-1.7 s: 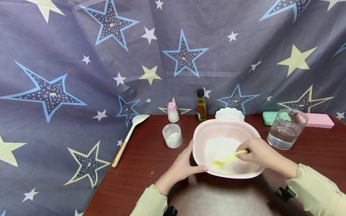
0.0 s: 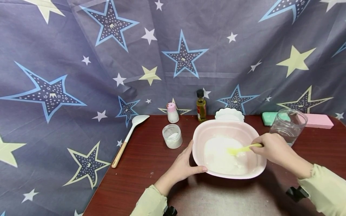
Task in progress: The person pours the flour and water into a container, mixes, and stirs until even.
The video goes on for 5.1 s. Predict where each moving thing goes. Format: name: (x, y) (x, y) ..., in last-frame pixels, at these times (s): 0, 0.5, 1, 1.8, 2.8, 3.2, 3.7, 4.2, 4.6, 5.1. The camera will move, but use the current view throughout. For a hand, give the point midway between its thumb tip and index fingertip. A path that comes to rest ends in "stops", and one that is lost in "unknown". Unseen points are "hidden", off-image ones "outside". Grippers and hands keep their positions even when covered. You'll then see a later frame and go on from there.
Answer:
yellow plastic spoon: (245, 149) (253, 152) (254, 158) (241, 163) (224, 150) (227, 146) (236, 144) (246, 146) (253, 150) (255, 158)
right hand: (246, 148) (254, 150) (254, 156) (241, 159) (226, 150) (228, 145) (237, 143) (248, 145) (253, 148) (255, 154)

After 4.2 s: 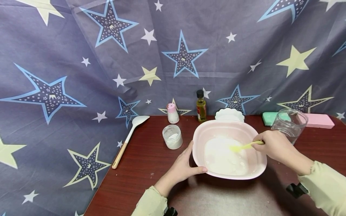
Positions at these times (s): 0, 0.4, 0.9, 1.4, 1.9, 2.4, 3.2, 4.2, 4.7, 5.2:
yellow plastic spoon: (247, 146) (253, 151) (256, 158) (244, 161) (230, 157) (226, 151) (236, 143) (251, 146) (253, 152) (252, 158)
right hand: (248, 145) (253, 148) (255, 155) (245, 157) (232, 154) (229, 149) (238, 143) (253, 145) (254, 150) (252, 155)

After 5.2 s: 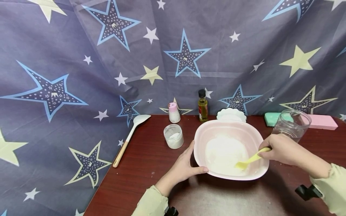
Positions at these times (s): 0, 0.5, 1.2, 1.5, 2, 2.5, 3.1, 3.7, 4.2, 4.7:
yellow plastic spoon: (254, 158) (246, 159) (231, 156) (226, 154) (226, 149) (232, 145) (246, 144) (256, 151) (257, 160) (245, 161)
right hand: (254, 156) (247, 157) (233, 154) (229, 153) (230, 149) (234, 144) (248, 143) (256, 148) (256, 157) (244, 158)

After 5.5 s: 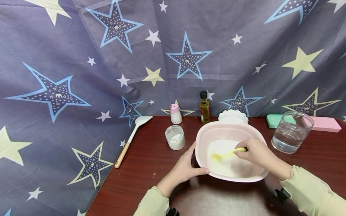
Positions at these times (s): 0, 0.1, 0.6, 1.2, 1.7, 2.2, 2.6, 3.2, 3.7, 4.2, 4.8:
yellow plastic spoon: (229, 154) (228, 152) (226, 146) (240, 143) (252, 147) (258, 154) (258, 161) (246, 162) (235, 157) (234, 150) (249, 150)
right hand: (231, 152) (230, 151) (230, 148) (241, 145) (255, 148) (260, 152) (258, 158) (248, 160) (237, 156) (238, 150) (251, 152)

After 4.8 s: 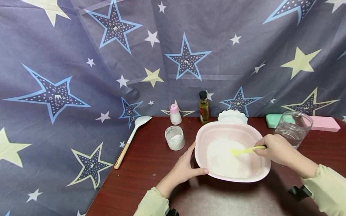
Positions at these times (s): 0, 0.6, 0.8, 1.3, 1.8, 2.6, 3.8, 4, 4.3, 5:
yellow plastic spoon: (249, 150) (247, 159) (244, 160) (234, 162) (226, 156) (232, 146) (258, 151) (260, 155) (258, 161) (240, 164)
right hand: (250, 152) (248, 159) (246, 160) (238, 161) (231, 157) (236, 147) (258, 151) (261, 154) (259, 159) (243, 163)

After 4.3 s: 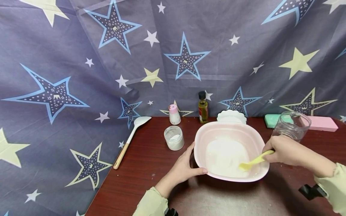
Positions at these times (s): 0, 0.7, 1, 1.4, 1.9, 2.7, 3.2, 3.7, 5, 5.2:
yellow plastic spoon: (257, 160) (239, 164) (233, 164) (236, 155) (245, 149) (245, 165) (228, 161) (225, 147) (257, 153) (258, 157)
right hand: (258, 159) (242, 162) (237, 162) (239, 155) (247, 151) (247, 165) (233, 161) (229, 150) (259, 154) (260, 157)

